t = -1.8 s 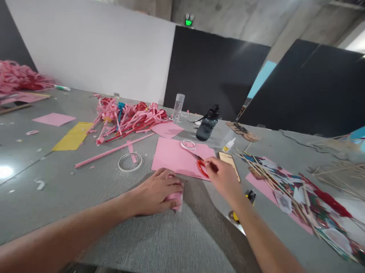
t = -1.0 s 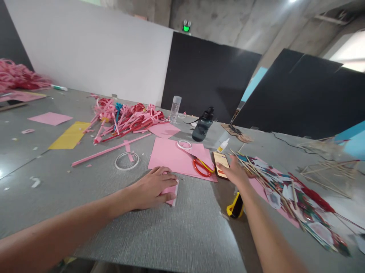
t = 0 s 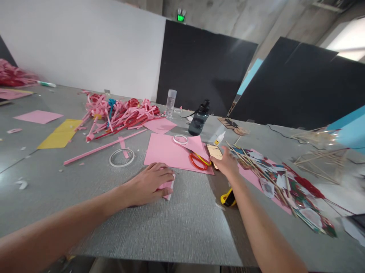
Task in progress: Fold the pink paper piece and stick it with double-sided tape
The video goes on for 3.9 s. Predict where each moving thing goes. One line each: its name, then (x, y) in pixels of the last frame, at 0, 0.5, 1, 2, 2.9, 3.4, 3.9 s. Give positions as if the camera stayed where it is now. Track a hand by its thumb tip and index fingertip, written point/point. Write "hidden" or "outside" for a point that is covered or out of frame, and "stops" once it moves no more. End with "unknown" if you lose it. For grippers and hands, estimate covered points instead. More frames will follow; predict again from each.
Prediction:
right hand: (211, 157)/(222, 148) (192, 161)/(189, 155) (178, 175)/(173, 176) stops

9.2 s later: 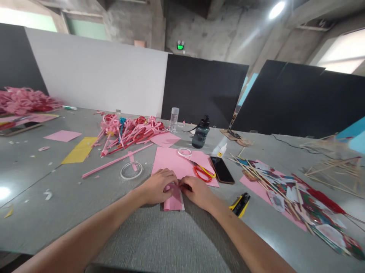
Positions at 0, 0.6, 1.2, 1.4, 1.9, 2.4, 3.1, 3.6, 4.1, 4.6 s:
left hand: (170, 190)/(177, 187) (169, 189)/(176, 192) (173, 192)/(176, 193) (173, 192)/(177, 193) (173, 191)/(177, 193) (173, 191)/(176, 193) stops

